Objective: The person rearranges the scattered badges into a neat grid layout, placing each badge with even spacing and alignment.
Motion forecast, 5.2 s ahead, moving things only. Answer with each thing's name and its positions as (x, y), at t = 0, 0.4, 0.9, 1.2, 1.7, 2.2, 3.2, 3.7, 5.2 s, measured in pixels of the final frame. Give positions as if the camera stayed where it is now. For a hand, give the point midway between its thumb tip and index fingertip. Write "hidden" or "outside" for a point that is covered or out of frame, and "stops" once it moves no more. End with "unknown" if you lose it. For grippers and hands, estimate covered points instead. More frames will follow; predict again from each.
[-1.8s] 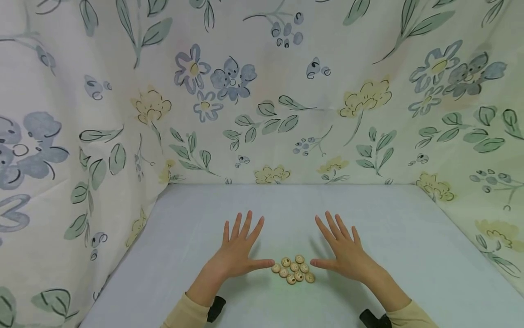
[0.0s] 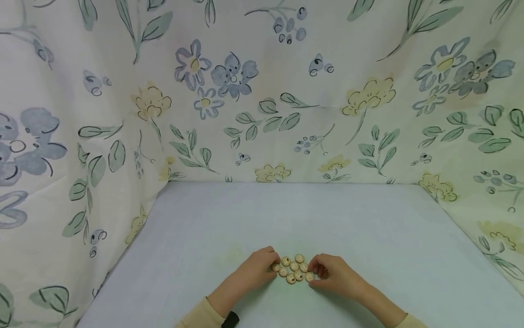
round wooden badge: (309, 276) (309, 277) (310, 274) (306, 256) (280, 219) (264, 202) (260, 195) stops
right hand: (309, 281) (309, 281) (310, 278) (306, 260) (281, 221) (265, 203) (261, 198) (262, 198) (290, 234)

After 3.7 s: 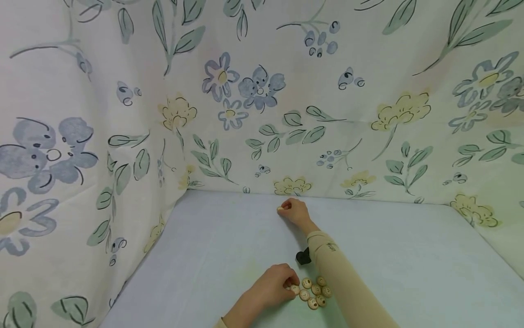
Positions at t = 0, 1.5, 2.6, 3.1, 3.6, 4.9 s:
right hand: (281, 210) (312, 252) (327, 296) (327, 294) (327, 295) (329, 288)

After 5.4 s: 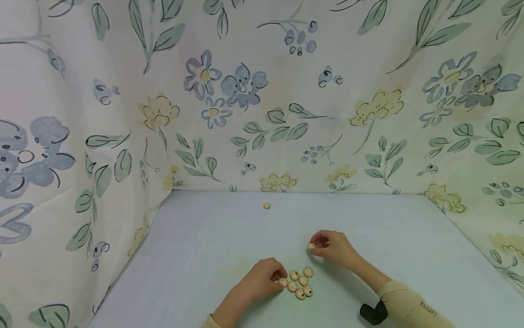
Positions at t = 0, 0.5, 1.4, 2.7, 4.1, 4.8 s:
round wooden badge: (310, 246) (300, 223) (292, 207) stops
right hand: (311, 249) (301, 225) (294, 209) (294, 208) (297, 210) (303, 224)

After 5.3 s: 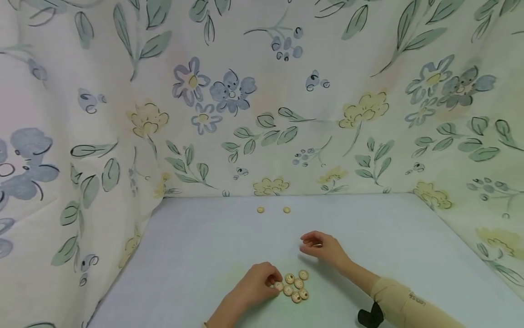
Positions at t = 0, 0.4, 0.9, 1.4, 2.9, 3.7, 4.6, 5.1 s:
round wooden badge: (304, 294) (304, 294) (304, 294) (304, 294) (304, 293) (311, 253) (310, 222) (310, 213)
right hand: (302, 246) (303, 262) (306, 289) (304, 296) (303, 295) (310, 257) (310, 223) (312, 214)

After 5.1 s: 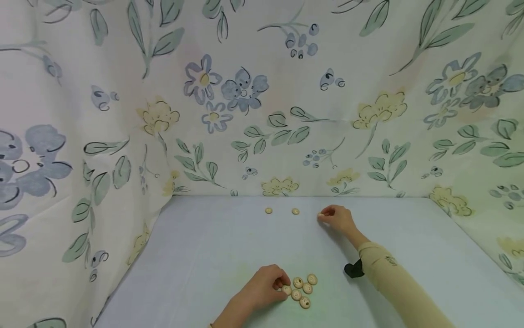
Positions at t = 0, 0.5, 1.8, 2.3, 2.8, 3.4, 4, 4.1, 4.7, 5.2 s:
right hand: (322, 217) (321, 214) (321, 214) (321, 214) (324, 218) (323, 235) (318, 269) (317, 275) (309, 300) (305, 303)

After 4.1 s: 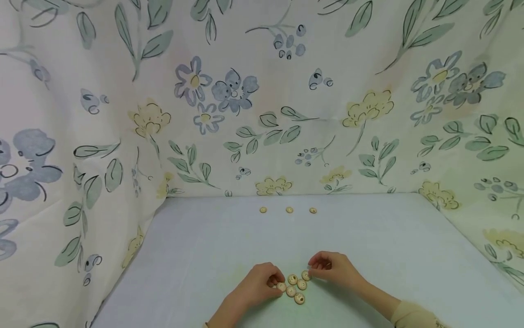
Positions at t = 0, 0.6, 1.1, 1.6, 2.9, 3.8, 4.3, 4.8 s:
round wooden badge: (300, 299) (300, 299) (299, 298) (299, 298) (299, 297) (299, 281) (287, 254) (274, 239)
right hand: (310, 271) (303, 295) (299, 298) (298, 302) (299, 301) (298, 285) (286, 257) (273, 240)

